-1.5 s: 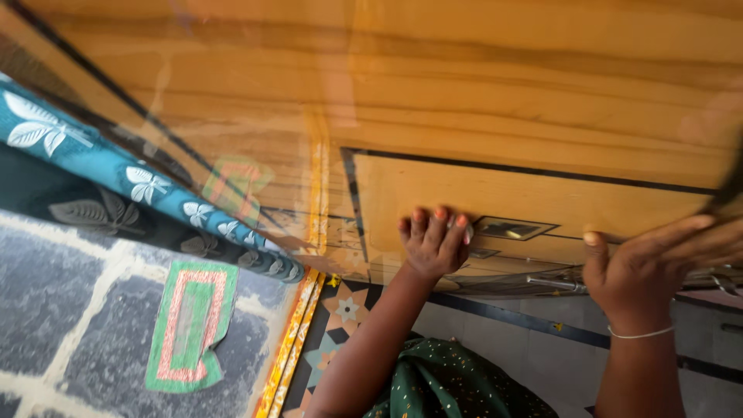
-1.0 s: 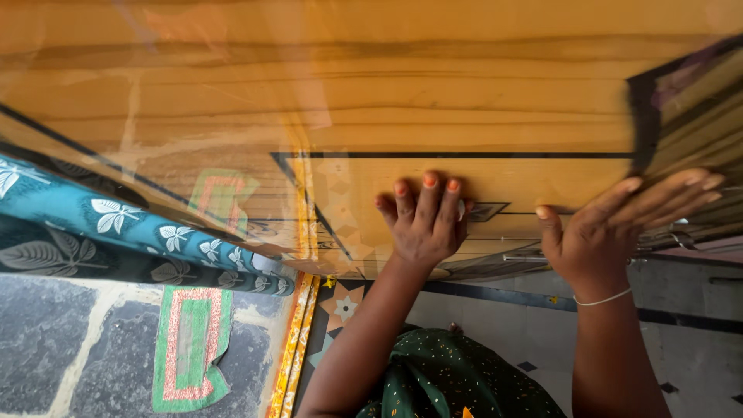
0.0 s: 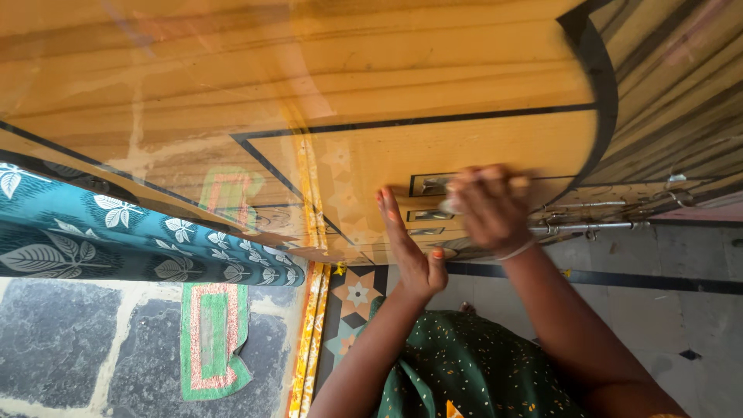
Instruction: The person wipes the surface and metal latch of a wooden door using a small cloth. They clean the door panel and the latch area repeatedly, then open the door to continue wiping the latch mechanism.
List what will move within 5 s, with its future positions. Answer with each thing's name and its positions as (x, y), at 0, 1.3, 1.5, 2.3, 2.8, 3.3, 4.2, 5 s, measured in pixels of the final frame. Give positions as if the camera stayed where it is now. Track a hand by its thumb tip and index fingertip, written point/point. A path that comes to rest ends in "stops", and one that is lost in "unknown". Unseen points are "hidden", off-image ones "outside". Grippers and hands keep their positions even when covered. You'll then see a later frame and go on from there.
small pink and white cloth: (457, 200) (552, 198) (527, 199) (682, 125) (523, 126) (556, 106) (675, 115) (601, 177)
left hand: (436, 245)/(390, 210) (468, 262)/(472, 219) (470, 261)/(464, 216) (477, 261)/(441, 225) (472, 266)/(438, 233) (469, 259)/(459, 224) (470, 269)/(469, 223) (460, 269)/(460, 223)
right hand: (457, 201)/(459, 186) (541, 209)/(553, 187) (521, 204)/(523, 185) (645, 153)/(685, 100) (468, 160)/(486, 120) (487, 152)/(529, 101) (580, 149)/(648, 111) (580, 161)/(597, 147)

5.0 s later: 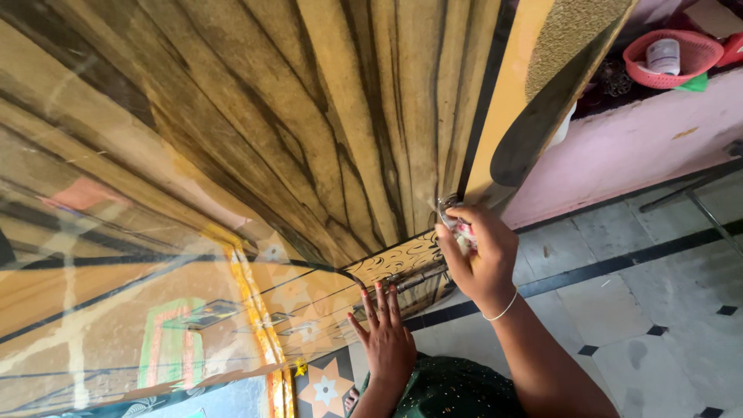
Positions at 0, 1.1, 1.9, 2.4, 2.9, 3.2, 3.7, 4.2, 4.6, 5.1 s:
small pink and white cloth: (464, 237) (437, 252) (530, 255) (566, 289) (541, 363) outside outside hidden hidden hidden
wooden door: (296, 197) (296, 197) (310, 212) (350, 212) (357, 226) (338, 269) (323, 377) outside outside outside
left hand: (403, 330)/(388, 286) (428, 407)/(431, 381) outside/(471, 396) (531, 362)/(505, 332) (514, 361)/(489, 376) (494, 391)/(466, 416) outside outside outside outside
right hand: (444, 226)/(451, 212) (430, 253)/(435, 231) (496, 246)/(516, 220) (523, 290)/(534, 268) (513, 379)/(514, 354) outside/(491, 413) outside outside outside outside

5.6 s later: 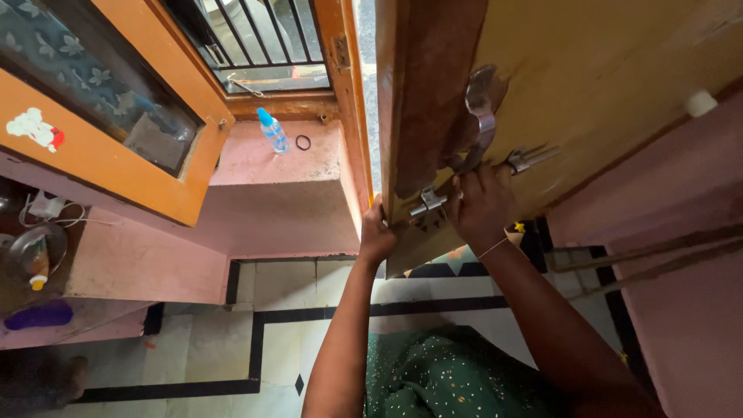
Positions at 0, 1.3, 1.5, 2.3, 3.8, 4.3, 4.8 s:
wooden door: (517, 116) (530, 153) (527, 153) (547, 154) (520, 145) stops
steel sliding door bolt: (478, 182) (479, 191) (480, 188) (502, 180) (465, 179) (467, 179) (481, 182)
left hand: (409, 221)/(396, 200) (416, 198)/(382, 198) (418, 194)/(384, 193) (449, 221)/(422, 184) (428, 227)/(408, 194) (438, 233)/(409, 192) (451, 238)/(426, 196)
right hand: (456, 177)/(459, 168) (447, 185)/(456, 184) (449, 184)/(459, 180) (478, 183)/(480, 172) (457, 203)/(459, 212) (457, 193)/(458, 200) (464, 199)/(478, 196)

